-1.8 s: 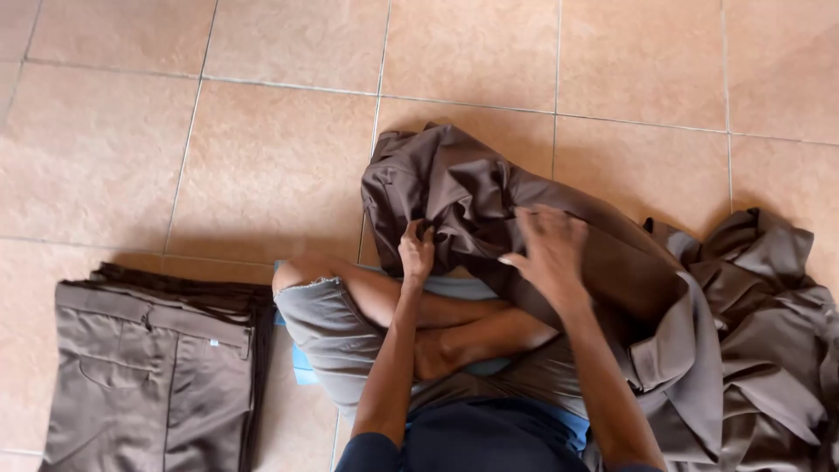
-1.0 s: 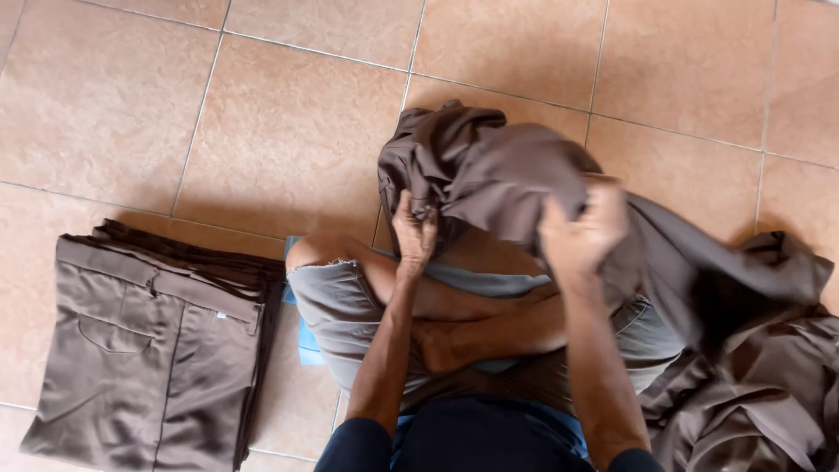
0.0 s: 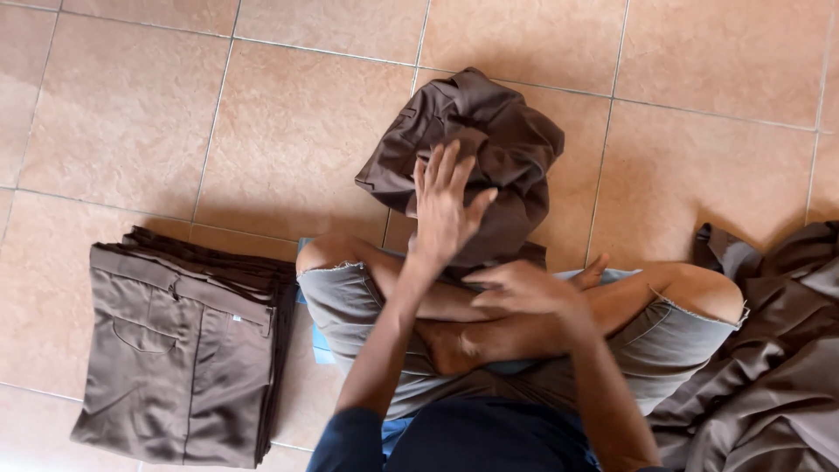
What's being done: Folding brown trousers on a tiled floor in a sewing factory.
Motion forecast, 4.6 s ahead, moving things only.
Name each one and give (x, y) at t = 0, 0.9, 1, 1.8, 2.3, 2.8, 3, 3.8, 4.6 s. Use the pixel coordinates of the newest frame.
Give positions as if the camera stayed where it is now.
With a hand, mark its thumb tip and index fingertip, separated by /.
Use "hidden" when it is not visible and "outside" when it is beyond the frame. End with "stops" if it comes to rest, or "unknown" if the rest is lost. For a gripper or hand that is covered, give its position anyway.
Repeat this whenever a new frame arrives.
brown trousers: (478, 164) (469, 178) (468, 177) (509, 163) (461, 159) (443, 173) (460, 173) (446, 175) (444, 175)
left hand: (495, 193)/(473, 159) (388, 181)/(389, 155) (401, 196)/(397, 164) (384, 155)/(383, 150) (431, 196)/(414, 169) (377, 197)/(358, 181) (442, 188)/(455, 149) (459, 200)/(443, 206) (503, 241)/(481, 193)
right hand: (483, 304)/(468, 279) (485, 268)/(484, 263) (532, 201)/(523, 226) (700, 118)/(712, 104) (463, 277)/(468, 245) (472, 248)/(475, 228) (488, 203)/(499, 184) (514, 186)/(521, 183) (527, 228)/(539, 214)

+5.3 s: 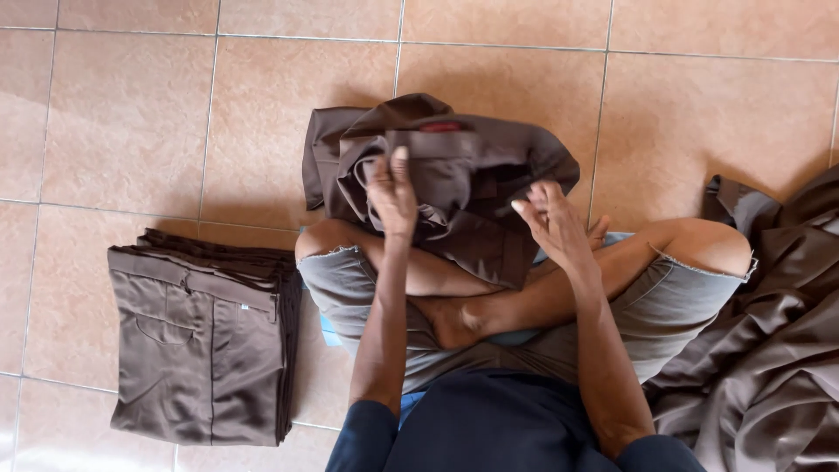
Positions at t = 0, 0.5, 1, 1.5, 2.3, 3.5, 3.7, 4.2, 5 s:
brown trousers: (439, 181) (429, 174) (440, 174) (444, 171) (483, 105) (516, 134) (526, 123) (527, 142) (505, 133)
left hand: (402, 153)/(402, 150) (365, 128)/(376, 138) (533, 181)/(542, 167) (546, 204)/(547, 172) (421, 61)/(408, 58) (335, 184)/(327, 189) (334, 178)/(330, 182) (325, 185)/(319, 186) (312, 185)/(320, 192)
right hand: (519, 203)/(536, 191) (510, 254)/(521, 249) (548, 238)/(556, 201) (558, 185)/(577, 159) (542, 170)/(543, 160) (576, 146)/(578, 111) (631, 131)/(630, 123) (592, 178)/(590, 162) (621, 157)/(596, 137)

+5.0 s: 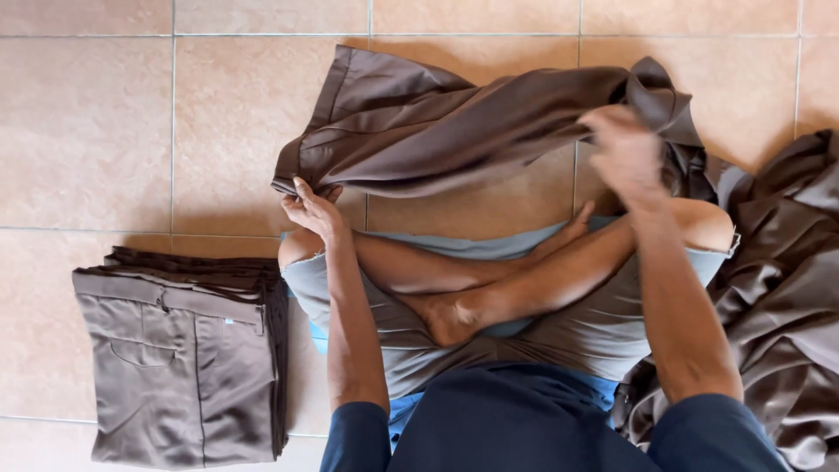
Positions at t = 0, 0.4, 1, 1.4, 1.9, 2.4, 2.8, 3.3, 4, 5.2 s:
brown trousers: (492, 125) (486, 133) (494, 145) (486, 141) (485, 138) (502, 135) (484, 125) (417, 147) (497, 12) (462, 122)
left hand: (292, 181)/(300, 189) (293, 175)/(295, 182) (292, 176)/(289, 181) (275, 174)/(272, 177) (274, 177)/(273, 182) (408, 164)/(362, 142) (448, 126)/(459, 112) (335, 83)/(337, 66) (361, 92)/(365, 70) (445, 188)/(438, 160)
right hand: (603, 147)/(580, 129) (618, 189)/(613, 174) (543, 206)/(538, 202) (523, 222)/(522, 204) (536, 196)/(533, 192) (539, 155)/(540, 153) (509, 131)/(504, 123) (494, 192)/(493, 156) (635, 89)/(643, 68) (583, 101)/(581, 87)

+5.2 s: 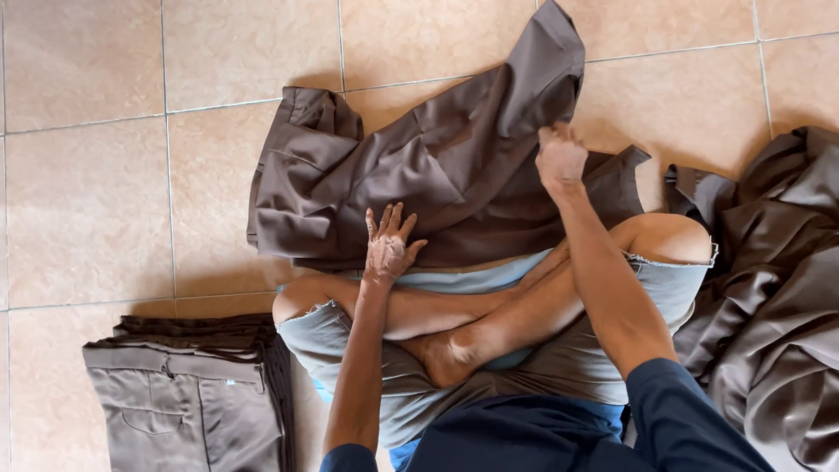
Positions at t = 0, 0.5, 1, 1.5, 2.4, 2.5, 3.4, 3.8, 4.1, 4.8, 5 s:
brown trousers: (433, 177) (436, 175) (403, 184) (391, 186) (377, 183) (377, 181) (382, 184) (388, 184) (381, 184) (384, 181) (391, 181)
left hand: (424, 241)/(414, 215) (452, 242)/(450, 191) (406, 211)/(387, 188) (313, 215)/(307, 217) (378, 220)/(347, 209) (380, 229)/(334, 204) (331, 192)/(331, 187) (323, 211)/(301, 194) (361, 253)/(356, 232) (352, 238)/(351, 225) (346, 228)/(340, 221)
right hand: (549, 142)/(545, 129) (515, 212)/(528, 217) (556, 168)/(567, 160) (552, 178)/(579, 168) (464, 211)/(470, 202) (415, 237)/(426, 220) (533, 187)/(538, 176) (570, 175)/(579, 160) (520, 194)/(512, 184) (538, 192)/(536, 187) (546, 179)/(553, 173)

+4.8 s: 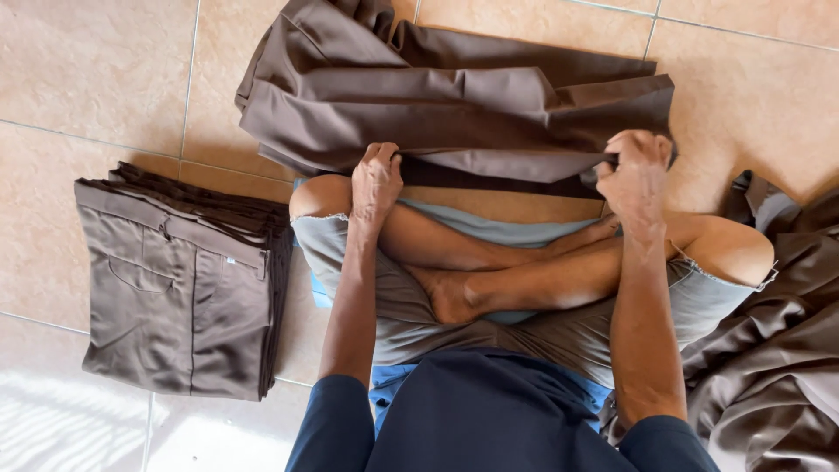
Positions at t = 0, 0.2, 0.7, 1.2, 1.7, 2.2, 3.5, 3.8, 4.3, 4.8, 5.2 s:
brown trousers: (446, 111) (456, 113) (488, 79) (442, 114) (435, 119) (438, 116) (442, 107) (442, 109) (442, 108) (443, 117) (446, 119)
left hand: (395, 165)/(397, 151) (392, 152)/(388, 143) (329, 82)/(315, 39) (389, 164)/(367, 155) (348, 158)/(336, 166) (384, 119)/(390, 84) (379, 179)/(379, 174) (376, 179)/(379, 175) (390, 181)/(385, 167) (429, 158)/(420, 139) (430, 151)/(421, 132)
right hand: (603, 167)/(606, 159) (620, 154)/(634, 148) (711, 115)/(719, 97) (626, 157)/(647, 156) (632, 152)/(640, 152) (627, 142)/(622, 130) (625, 177)/(630, 170) (625, 162)/(640, 161) (627, 142)/(639, 138) (631, 146)/(649, 142) (654, 135)/(662, 141)

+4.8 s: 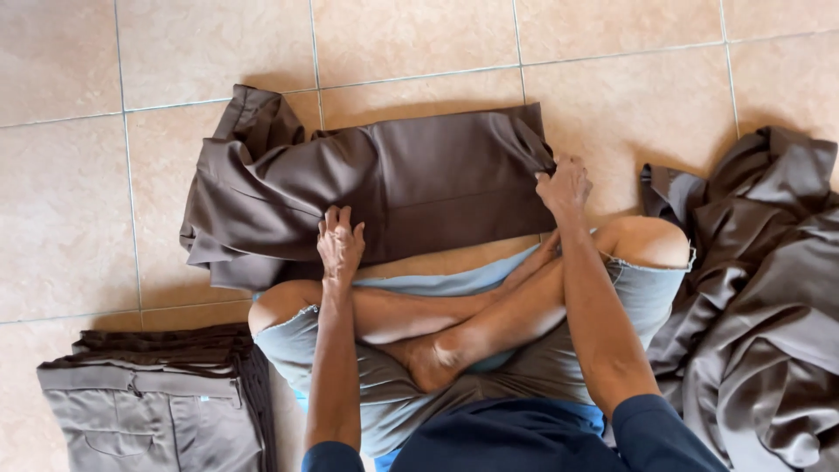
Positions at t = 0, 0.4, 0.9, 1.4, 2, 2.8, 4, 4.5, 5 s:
brown trousers: (367, 186) (371, 186) (372, 182) (390, 186) (382, 186) (370, 186) (333, 194) (331, 188) (382, 186)
left hand: (364, 226)/(350, 211) (363, 219)/(350, 204) (361, 218)/(347, 200) (352, 208)/(327, 191) (349, 206)/(315, 190) (386, 228)/(363, 201) (467, 254)/(463, 231) (470, 250)/(471, 242) (431, 231)/(427, 221)
right hand: (541, 170)/(555, 163) (559, 155)/(568, 158) (540, 132)/(545, 143) (559, 130)/(560, 134) (554, 140)/(561, 142) (540, 179)/(553, 173) (430, 133)/(441, 132) (467, 185)/(477, 186) (514, 176)/(533, 145)

